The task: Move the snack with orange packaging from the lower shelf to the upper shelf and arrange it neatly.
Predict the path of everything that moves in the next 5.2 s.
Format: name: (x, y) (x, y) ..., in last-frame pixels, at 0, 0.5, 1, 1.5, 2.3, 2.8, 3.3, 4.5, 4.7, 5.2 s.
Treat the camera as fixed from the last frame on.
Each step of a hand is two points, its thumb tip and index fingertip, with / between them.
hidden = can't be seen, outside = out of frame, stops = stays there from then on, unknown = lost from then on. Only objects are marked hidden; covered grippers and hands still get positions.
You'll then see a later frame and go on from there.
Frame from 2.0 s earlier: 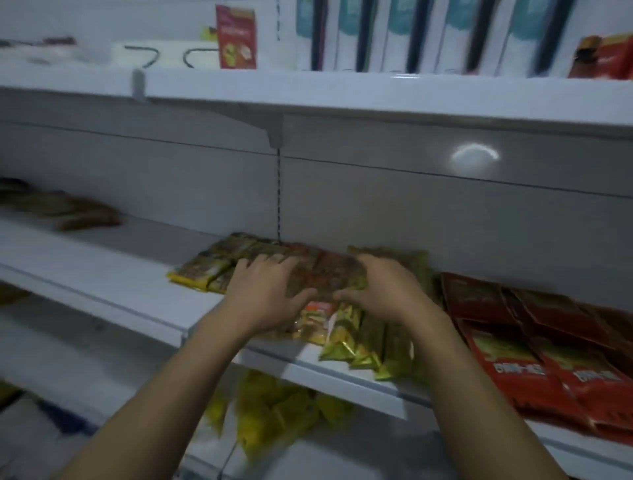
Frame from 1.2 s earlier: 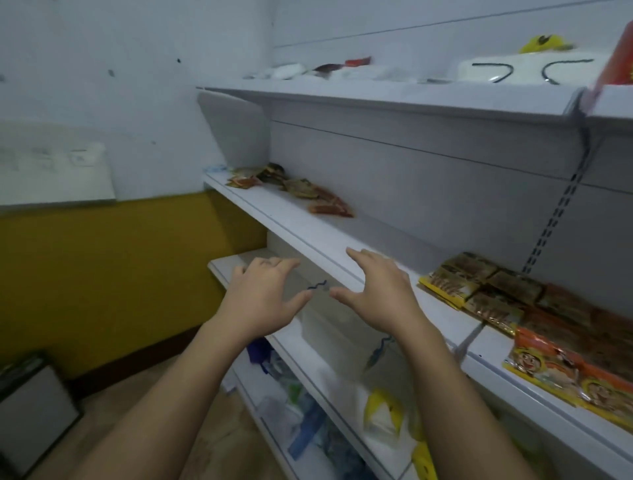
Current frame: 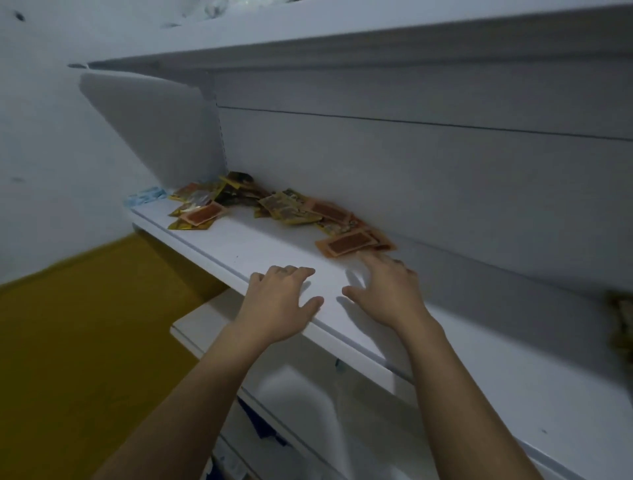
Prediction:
stack of orange snack packets: (351, 240) (362, 241) (365, 247) (359, 236) (355, 222) (352, 225) (346, 231) (355, 254) (354, 252) (355, 248)
left hand: (324, 291)/(314, 260) (342, 251)/(344, 232) (346, 229)/(348, 226) (336, 232)/(340, 229) (335, 218)/(340, 213) (337, 231)/(345, 213) (337, 229)/(333, 214) (343, 240)/(344, 239) (340, 240)/(344, 236) (339, 239)/(343, 230)
right hand: (342, 285)/(358, 250) (356, 259)/(366, 245) (364, 244)/(369, 243) (351, 227)/(353, 217) (347, 225)/(356, 211) (333, 209)/(339, 213) (343, 221)/(342, 217) (356, 237)/(353, 235) (362, 241)/(357, 231) (367, 247)/(361, 235)

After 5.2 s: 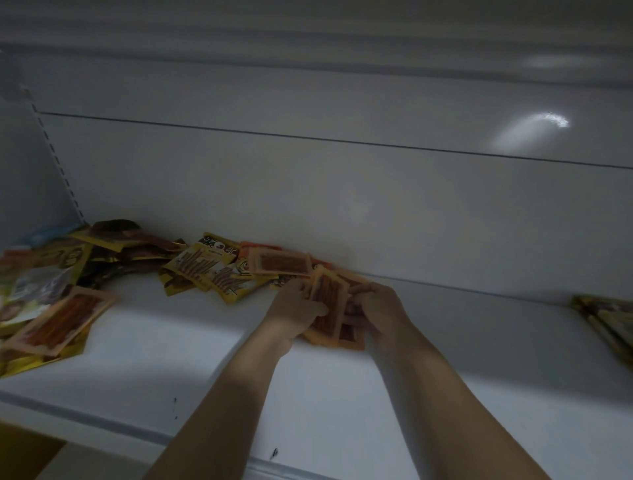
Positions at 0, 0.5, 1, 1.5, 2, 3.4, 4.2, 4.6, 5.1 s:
stack of orange snack packets: (327, 306) (312, 287) (258, 281) (224, 281) (223, 279) (257, 289) outside hidden hidden
orange snack packet: (350, 276) (354, 282) (351, 293) (287, 256) (278, 272) (287, 293) hidden hidden hidden
left hand: (325, 311)/(323, 295) (313, 294)/(301, 262) (259, 288)/(254, 270) (230, 285)/(212, 266) (225, 283)/(209, 263) (264, 293)/(257, 274) unknown
right hand: (358, 309)/(348, 296) (359, 286)/(361, 271) (343, 315)/(362, 299) (289, 260)/(295, 255) (278, 278)/(287, 246) (280, 283)/(280, 291) unknown

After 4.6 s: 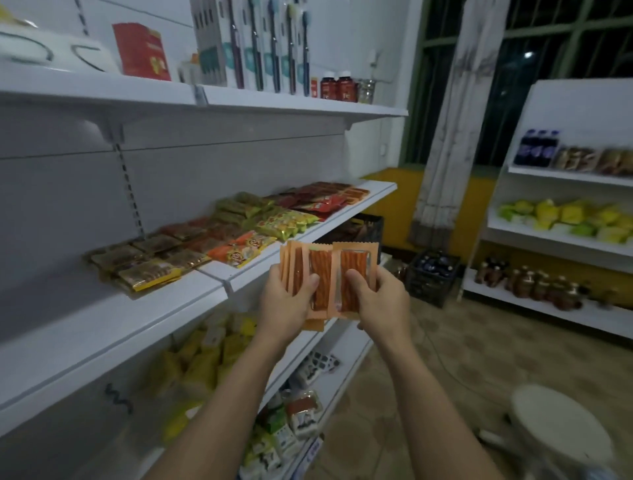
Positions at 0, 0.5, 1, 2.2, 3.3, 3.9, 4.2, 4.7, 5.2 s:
stack of orange snack packets: (308, 281) (373, 251) (387, 218) (376, 184) (351, 180) (359, 178) (357, 182) (355, 186) (360, 175)
orange snack packet: (355, 277) (403, 260) (408, 228) (375, 203) (324, 218) (323, 223) stops
orange snack packet: hidden hidden hidden hidden hidden (367, 171) (361, 186) (362, 188) (368, 185)
left hand: (315, 273)/(301, 264) (380, 244)/(368, 241) (393, 212)/(381, 211) (377, 180)/(368, 179) (351, 176)/(345, 175) (358, 171)/(353, 175) (357, 175)/(351, 178) (354, 179)/(347, 182) (360, 167)/(354, 173)
right hand: (353, 267)/(348, 273) (406, 259)/(405, 252) (411, 216)/(410, 221) (398, 186)/(399, 190) (353, 188)/(351, 189) (360, 173)/(357, 168) (355, 188)/(353, 183) (356, 187)/(354, 188) (359, 171)/(358, 170)

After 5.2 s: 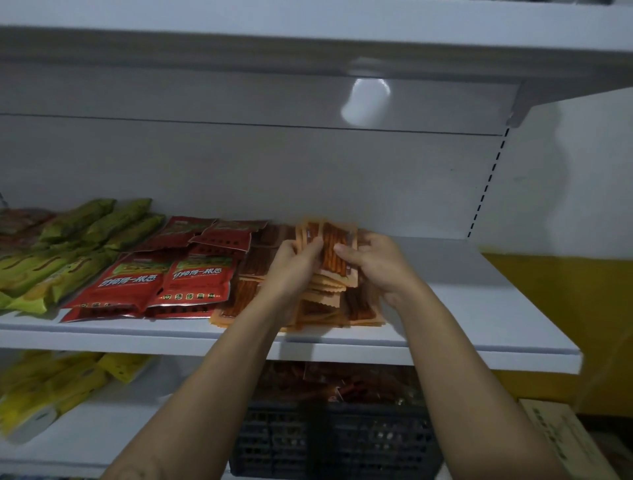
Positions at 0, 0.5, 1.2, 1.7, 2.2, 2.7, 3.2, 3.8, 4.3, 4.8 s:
stack of orange snack packets: (324, 259) (305, 261) (316, 266) (300, 263) (298, 272) (258, 272) (247, 260) (292, 213) (358, 274) (359, 254)
orange snack packet: hidden (362, 287) (365, 301) (365, 301) hidden hidden hidden hidden hidden hidden
orange snack packet: hidden hidden hidden (356, 260) (354, 289) (359, 301) stops
orange snack packet: hidden hidden hidden hidden hidden (329, 283) (308, 297) stops
left hand: (323, 236)/(319, 245) (307, 246)/(307, 249) (321, 251)/(311, 252) (301, 250)/(298, 247) (301, 261)/(287, 258) (254, 245)/(257, 244) (235, 236)/(250, 246) (226, 211)/(230, 198) (326, 294)/(334, 271) (332, 301)/(340, 277)
right hand: (332, 247)/(334, 242) (357, 279)/(364, 255) (350, 247)/(350, 235) (357, 257)/(355, 241) (347, 257)/(349, 248) (325, 280)/(327, 263) (299, 245)/(307, 235) (301, 216)/(297, 204) (367, 267)/(364, 260) (363, 252)/(365, 243)

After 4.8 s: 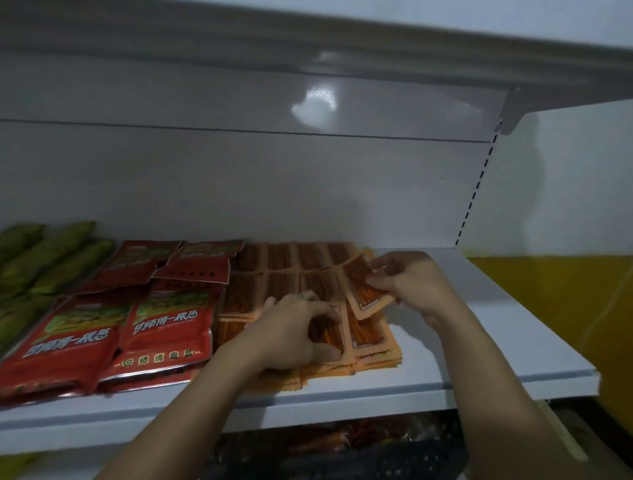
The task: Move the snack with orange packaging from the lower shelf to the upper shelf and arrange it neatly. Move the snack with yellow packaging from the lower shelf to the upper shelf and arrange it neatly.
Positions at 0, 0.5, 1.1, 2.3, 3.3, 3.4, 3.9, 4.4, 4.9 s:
stack of orange snack packets: (364, 283) (324, 280) (316, 282) hidden hidden hidden hidden hidden hidden
left hand: (341, 345)/(345, 312) (294, 299)/(294, 298) (287, 297)/(280, 291) unknown
right hand: (368, 279)/(369, 269) (309, 285)/(318, 277) (303, 276)/(305, 272) unknown

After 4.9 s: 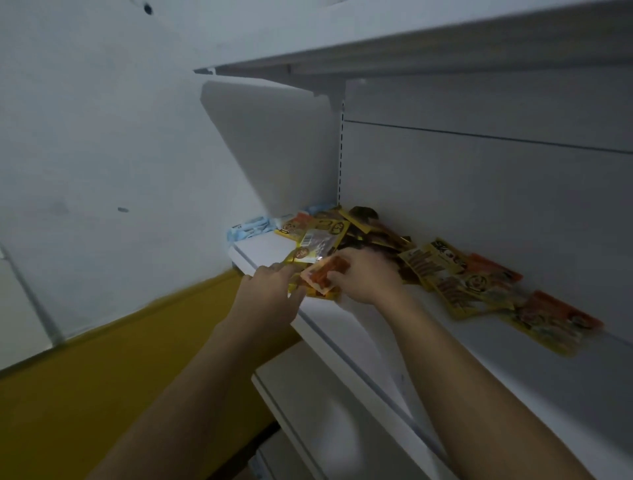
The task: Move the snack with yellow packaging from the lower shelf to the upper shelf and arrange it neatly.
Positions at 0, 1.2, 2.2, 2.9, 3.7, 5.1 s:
orange snack packet: (325, 272) (315, 230) stops
bunch of gold snack pouches: (316, 243) (301, 252) (304, 239) (288, 232) (286, 230) (271, 225)
left hand: (306, 282)/(303, 264) (297, 227)/(297, 201) (285, 217)/(292, 223) (288, 223)/(275, 217) (282, 219)/(277, 217) (272, 224)/(264, 223)
right hand: (326, 272)/(333, 256) (308, 261)/(344, 248) (304, 229)/(317, 227) (355, 220)/(362, 217) (311, 217)/(328, 215) (297, 242)/(290, 234)

